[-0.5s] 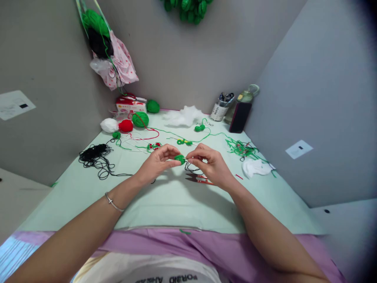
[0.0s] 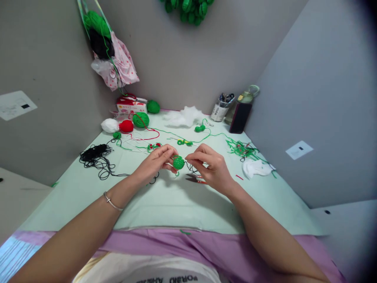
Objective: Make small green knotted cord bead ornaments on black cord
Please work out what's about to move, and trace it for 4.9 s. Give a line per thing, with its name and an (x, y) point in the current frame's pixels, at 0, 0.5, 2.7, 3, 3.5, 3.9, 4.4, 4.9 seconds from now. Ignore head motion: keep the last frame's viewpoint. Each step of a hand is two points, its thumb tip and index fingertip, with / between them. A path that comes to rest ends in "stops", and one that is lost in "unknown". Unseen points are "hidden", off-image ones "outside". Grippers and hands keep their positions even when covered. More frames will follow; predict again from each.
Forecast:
small green yarn bead: (178, 163) (178, 161) (168, 146) (173, 149) (176, 153) stops
black cord strand: (191, 168) (191, 169) (196, 177) (198, 178) (182, 173) (225, 219) (184, 174) (182, 177)
metal sewing needle: (185, 160) (184, 158) hidden (190, 151) (181, 158) (181, 160) (182, 161) (180, 158)
left hand: (176, 152)/(177, 157) (179, 162)/(179, 157) (170, 150)/(171, 140) (174, 153)/(177, 142) (179, 158)/(179, 149) (178, 159)/(177, 148) (175, 153)/(173, 147) (176, 156)/(173, 150)
right hand: (191, 159)/(186, 162) (192, 160)/(184, 160) (250, 131)/(249, 127) (191, 152)/(190, 153) (183, 160)/(183, 162) (173, 174)/(173, 177) (183, 165)/(182, 168) (184, 163)/(181, 167)

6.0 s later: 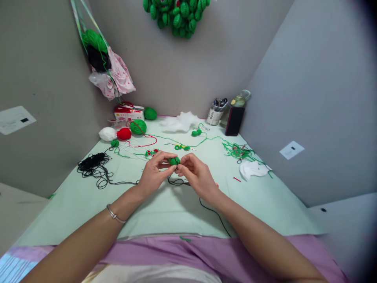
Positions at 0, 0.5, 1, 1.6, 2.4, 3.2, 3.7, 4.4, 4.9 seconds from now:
small green yarn bead: (174, 161) (174, 166) (173, 165) (175, 167) (176, 170) (162, 151) (162, 152) (171, 158) (172, 160)
black cord strand: (180, 182) (199, 153) (206, 170) (187, 169) (184, 179) hidden hidden (180, 182) (179, 181)
metal sewing needle: (178, 165) hidden hidden (187, 159) (181, 168) hidden hidden (177, 164) (176, 164)
left hand: (177, 167)/(177, 159) (173, 170)/(179, 163) (174, 170)/(178, 163) (176, 172)/(180, 165) (176, 174)/(180, 169) (160, 151)/(163, 146) (158, 150)/(165, 148) (171, 161)/(173, 154) (171, 160)/(172, 155)
right hand: (179, 166)/(182, 167) (253, 110)/(250, 120) (226, 129)/(220, 128) (193, 158)/(193, 162) (185, 164)/(184, 170) unknown

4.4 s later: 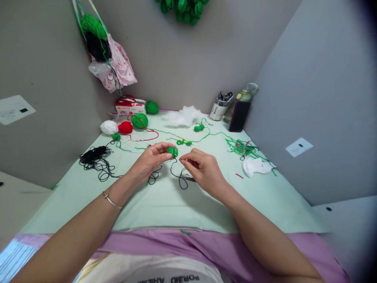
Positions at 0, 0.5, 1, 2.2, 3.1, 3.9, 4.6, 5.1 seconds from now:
small green yarn bead: (173, 153) (174, 154) (174, 155) (176, 159) (177, 159) (177, 162) (170, 156) (175, 155)
black cord strand: (181, 177) (181, 176) (181, 177) (221, 162) (188, 170) (184, 173) (185, 171) (186, 170)
left hand: (173, 155)/(175, 148) (173, 155)/(174, 150) (177, 160)/(176, 154) (177, 163)/(179, 156) (179, 165)/(179, 156) (179, 167)/(180, 160) (171, 160)/(173, 154) (177, 161)/(172, 153)
right hand: (184, 161)/(180, 165) (181, 160)/(178, 163) (180, 159)/(181, 160) (265, 115)/(250, 114) (190, 159)/(186, 164) (186, 163)/(181, 163) unknown

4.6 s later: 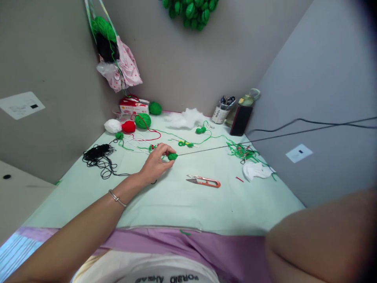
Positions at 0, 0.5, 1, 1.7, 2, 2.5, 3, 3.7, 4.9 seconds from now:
small green yarn bead: (173, 156) (178, 156) (174, 155) (177, 159) (183, 156) (182, 157) (189, 154) (187, 153) (186, 160)
black cord strand: (187, 172) (188, 171) (185, 174) (183, 179) (185, 174) (183, 174) (183, 174) (185, 172) (182, 175)
metal sewing needle: hidden (187, 155) (179, 167) (182, 160) (188, 156) hidden hidden hidden hidden
left hand: (173, 160)/(175, 155) (179, 161)/(175, 153) (178, 159)/(173, 150) (179, 162)/(180, 155) (180, 157)/(179, 153) (181, 160)/(179, 153) (186, 170)/(183, 174) (172, 145)/(167, 153) (182, 167)/(184, 154)

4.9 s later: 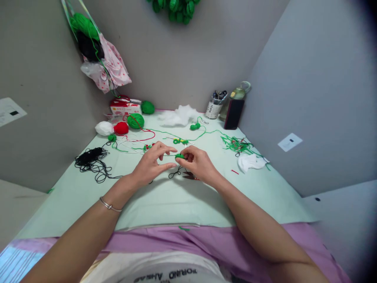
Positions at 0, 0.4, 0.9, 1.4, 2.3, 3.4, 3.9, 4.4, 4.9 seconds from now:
small green yarn bead: (180, 157) (174, 154) (172, 152) (170, 153) (169, 149) (171, 153) (173, 157) (172, 157) (168, 156)
black cord strand: (177, 172) (178, 170) (175, 170) (175, 171) (175, 168) (178, 171) (176, 169) (188, 153) (200, 159)
metal sewing needle: hidden (178, 155) (178, 155) (175, 158) (174, 154) (176, 158) (192, 145) (209, 131) (194, 144)
left hand: (176, 164)/(177, 151) (174, 157)/(173, 150) (172, 154)/(173, 147) (172, 152)/(171, 148) (166, 146)/(170, 146) (168, 151)/(173, 148) (174, 154)/(175, 152) (176, 159)/(172, 154) (173, 157)/(169, 153)
right hand: (177, 160)/(181, 159) (179, 156)/(178, 157) (180, 157)/(179, 161) (179, 160)/(177, 163) (178, 158)/(176, 159) (177, 159)/(176, 160) (178, 158)/(177, 159) (210, 126)/(211, 133) unknown

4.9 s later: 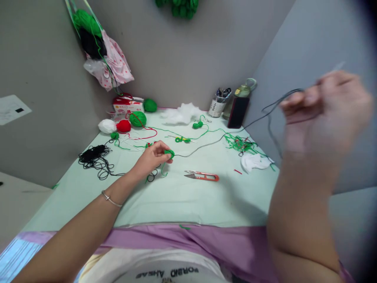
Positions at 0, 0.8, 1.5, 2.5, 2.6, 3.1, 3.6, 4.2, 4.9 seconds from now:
black cord strand: (202, 158) (218, 166) (218, 165) (190, 158) (191, 160) (194, 157) (183, 166) (182, 167) (194, 149)
metal sewing needle: (196, 143) (179, 158) (174, 157) hidden hidden (190, 145) (181, 155) (180, 156) hidden
left hand: (174, 155)/(170, 152) (179, 159)/(172, 156) (169, 151)/(176, 144) (173, 151)/(174, 144) (172, 150)/(175, 143) (172, 151)/(172, 145) (173, 152)/(172, 146) (175, 155)/(176, 150) (179, 163)/(178, 156)

